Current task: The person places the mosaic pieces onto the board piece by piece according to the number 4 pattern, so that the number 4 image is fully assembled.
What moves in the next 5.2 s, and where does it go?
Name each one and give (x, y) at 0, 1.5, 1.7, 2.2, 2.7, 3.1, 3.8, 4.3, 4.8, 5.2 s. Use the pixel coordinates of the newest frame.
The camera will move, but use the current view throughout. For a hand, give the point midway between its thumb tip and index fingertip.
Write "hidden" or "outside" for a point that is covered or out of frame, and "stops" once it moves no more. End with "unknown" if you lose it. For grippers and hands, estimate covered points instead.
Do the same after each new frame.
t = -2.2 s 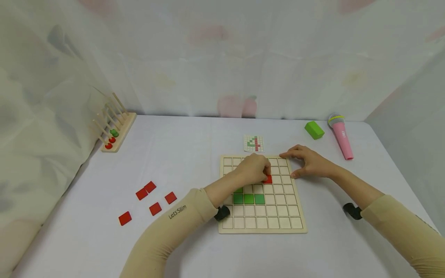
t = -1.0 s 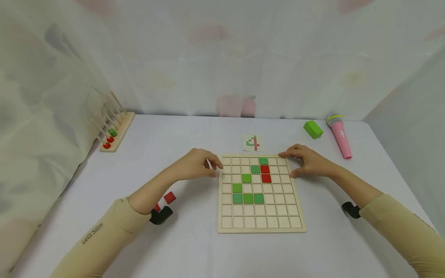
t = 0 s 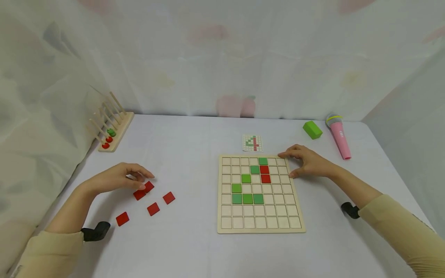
red square mosaic tile: (148, 187) (148, 185) (150, 182) (172, 177) (197, 170) (219, 171) (248, 171) (265, 175) (268, 184) (268, 188)
left hand: (142, 182) (145, 186) (145, 184) (170, 177) (194, 171) (215, 171) (245, 170) (263, 174) (266, 183) (266, 187)

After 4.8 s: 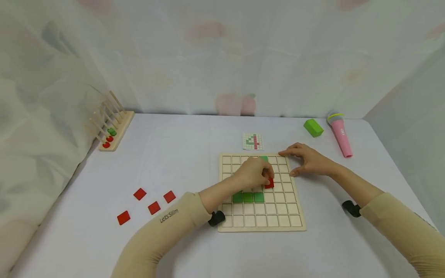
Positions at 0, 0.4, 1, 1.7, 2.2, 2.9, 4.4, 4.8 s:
left hand: (266, 182) (266, 186) (265, 185) (262, 177) (228, 163) (147, 182) (133, 195) (134, 195)

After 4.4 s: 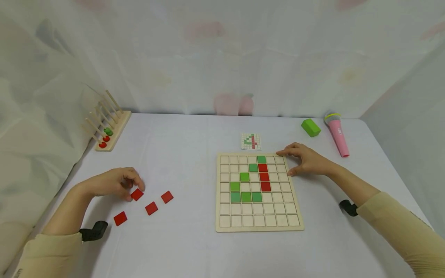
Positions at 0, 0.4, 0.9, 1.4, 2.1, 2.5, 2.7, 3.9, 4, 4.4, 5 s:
red square mosaic tile: (137, 195) (137, 194) (138, 190) (160, 185) (207, 178) (240, 175) (255, 175) (267, 195) stops
left hand: (131, 195) (131, 196) (134, 190) (156, 183) (204, 176) (237, 173) (252, 173) (266, 193) (266, 194) stops

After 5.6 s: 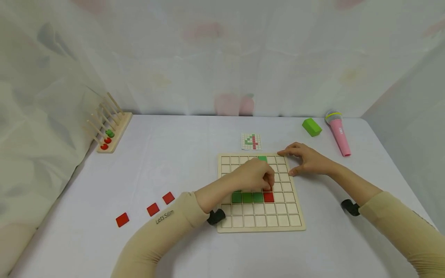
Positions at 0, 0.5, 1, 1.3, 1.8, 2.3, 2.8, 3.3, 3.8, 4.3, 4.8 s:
red square mosaic tile: (168, 198) (168, 198) (168, 198) (168, 198) (168, 198) (169, 198) (169, 198) (169, 198) (170, 196) (179, 196) (210, 191)
left hand: (266, 189) (236, 177) (184, 178) (167, 190) (163, 198) (164, 201) (164, 201) (164, 200) (164, 198) (174, 195) (207, 192)

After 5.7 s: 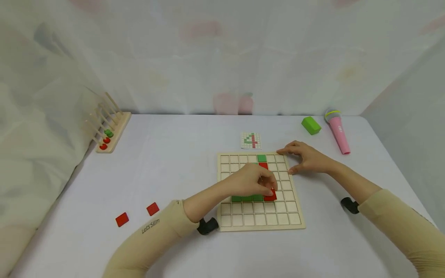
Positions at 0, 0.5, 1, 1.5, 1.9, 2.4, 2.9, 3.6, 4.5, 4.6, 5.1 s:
red square mosaic tile: (271, 195) (270, 206) stops
left hand: (268, 194) (269, 205) (269, 206) (270, 208) (268, 208) (259, 201) (216, 190) (147, 202) (147, 210) stops

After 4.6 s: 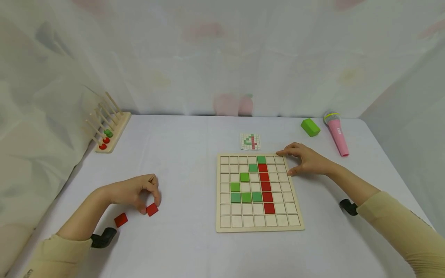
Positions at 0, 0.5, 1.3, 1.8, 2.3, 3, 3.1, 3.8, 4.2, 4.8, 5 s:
red square mosaic tile: (152, 209) (154, 207) (187, 195) (222, 193) (254, 195) (272, 212) (271, 213) (272, 220) stops
left hand: (146, 211) (147, 209) (183, 197) (219, 193) (251, 195) (270, 210) (268, 211) (268, 219) stops

